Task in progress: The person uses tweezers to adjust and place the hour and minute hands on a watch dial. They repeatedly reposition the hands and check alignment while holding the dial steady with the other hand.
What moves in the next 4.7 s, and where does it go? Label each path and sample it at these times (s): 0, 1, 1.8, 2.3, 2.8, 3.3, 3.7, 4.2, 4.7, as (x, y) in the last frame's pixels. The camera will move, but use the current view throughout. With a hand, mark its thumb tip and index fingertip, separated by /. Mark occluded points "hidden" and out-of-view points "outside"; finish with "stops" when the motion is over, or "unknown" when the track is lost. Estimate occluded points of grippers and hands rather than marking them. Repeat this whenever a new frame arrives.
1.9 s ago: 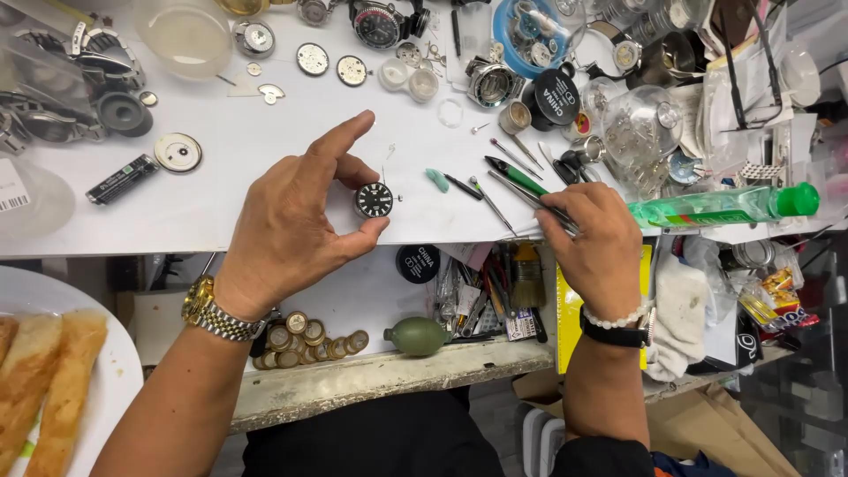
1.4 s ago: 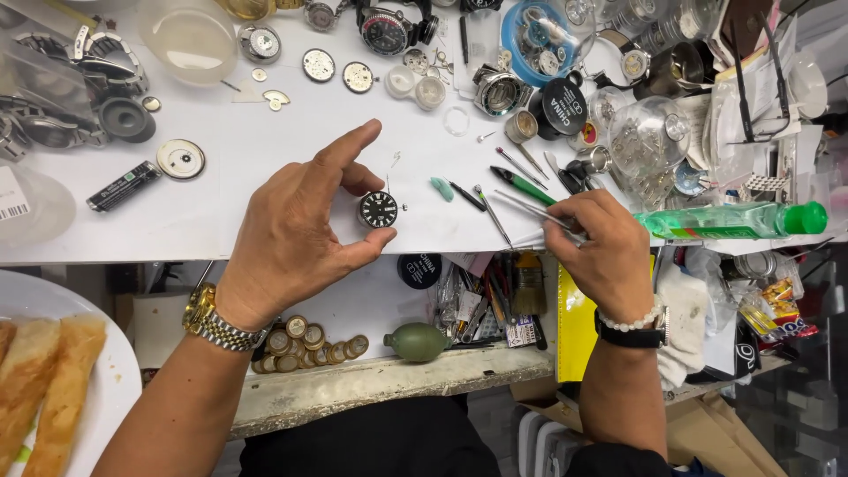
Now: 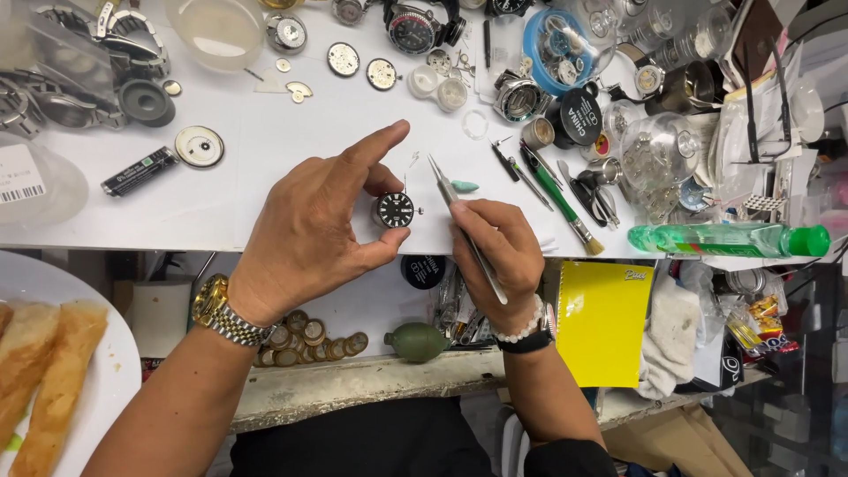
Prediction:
steel tweezers: (466, 228) (483, 219) (456, 231) (456, 284) (446, 287) (444, 287) (443, 286) (464, 270) (464, 260)
short hour hand: (415, 155) (415, 155) (423, 149) (410, 205) (398, 203) stops
left hand: (401, 227)/(400, 134) (400, 230)/(399, 134) (406, 229)/(397, 130) (405, 227)/(394, 124) (404, 233)/(395, 123) (405, 231)/(395, 125) (401, 229)/(396, 125) (407, 231)/(386, 117) (400, 230)/(387, 115)
right hand: (459, 227)/(457, 208) (467, 213)/(477, 194) (448, 224)/(446, 208) (444, 282)/(447, 274) (436, 278)/(431, 278) (435, 278)/(429, 276) (433, 280)/(429, 277) (448, 266)/(462, 242) (450, 256)/(455, 239)

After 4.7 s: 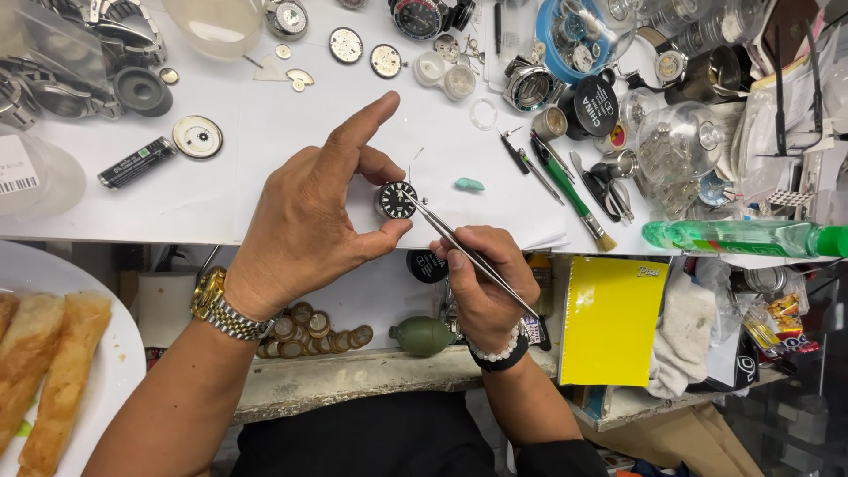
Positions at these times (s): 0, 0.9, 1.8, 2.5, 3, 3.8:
steel tweezers: (470, 256) (471, 257) (461, 269) stops
right hand: (456, 252)/(461, 235) (455, 252)/(462, 234) (446, 265)/(452, 252) stops

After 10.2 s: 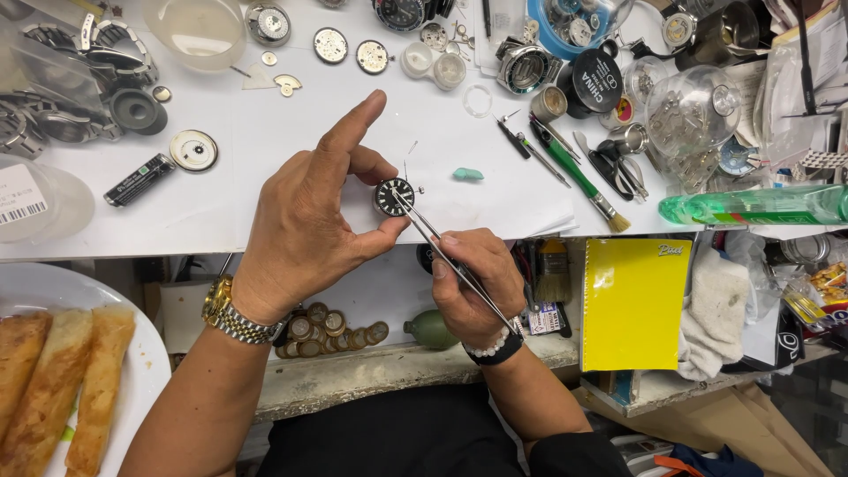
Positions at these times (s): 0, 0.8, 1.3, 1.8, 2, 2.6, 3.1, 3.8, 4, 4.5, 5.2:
right hand: (438, 257)/(447, 245) (434, 245)/(440, 228) (432, 244)/(440, 233) (434, 247)/(439, 233) (434, 248)/(441, 234) (433, 247)/(441, 233) (431, 239)/(437, 226) (430, 236)/(435, 224) (430, 236)/(435, 224) (429, 236)/(434, 223) (419, 248)/(423, 229)

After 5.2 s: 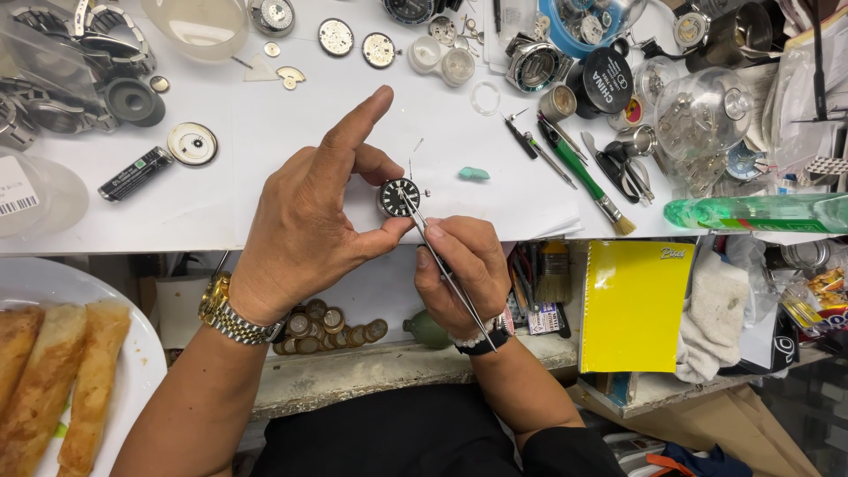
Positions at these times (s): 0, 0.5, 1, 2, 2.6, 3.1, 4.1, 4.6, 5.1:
left hand: (408, 218)/(382, 103) (406, 218)/(385, 102) (404, 215)/(386, 100) (406, 219)/(387, 104) (409, 223)/(388, 107) (400, 209)/(408, 167) (405, 219)/(407, 210) (409, 227)/(412, 207) (410, 234)/(419, 213)

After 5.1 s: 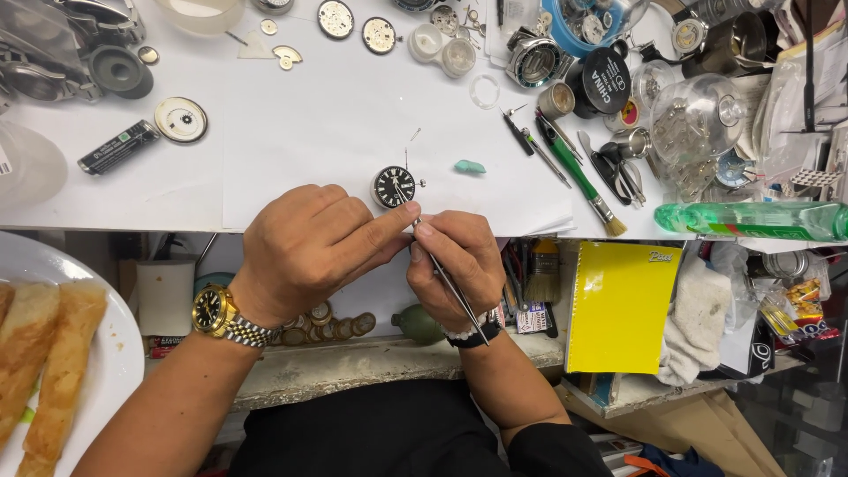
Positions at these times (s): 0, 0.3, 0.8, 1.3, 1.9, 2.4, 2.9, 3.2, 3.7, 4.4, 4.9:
steel tweezers: (443, 268) (442, 267) (442, 267) (441, 267) (443, 268) (486, 218) (475, 217) (480, 219) (477, 214) (459, 270) (455, 261)
thin minute hand: (416, 134) (416, 134) (416, 134) (416, 134) (416, 134) (416, 134) (416, 134) (416, 134) (421, 134) (418, 189) (406, 183)
left hand: (406, 224)/(417, 203) (405, 223)/(414, 202) (407, 224)/(411, 201) (409, 223)/(408, 202) (408, 225)/(410, 201) (397, 200)/(369, 124) (392, 205)/(368, 115) (396, 205)/(369, 115) (393, 205)/(373, 117) (388, 213)/(384, 81) (371, 201)/(381, 84)
right hand: (422, 241)/(422, 230) (423, 240)/(423, 232) (424, 235)/(420, 229) (424, 236)/(420, 230) (424, 239)/(421, 228) (453, 192)/(468, 177) (450, 189)/(457, 177) (449, 192)/(460, 178) (450, 191)/(458, 177) (441, 249)/(439, 246) (435, 242)/(433, 240)

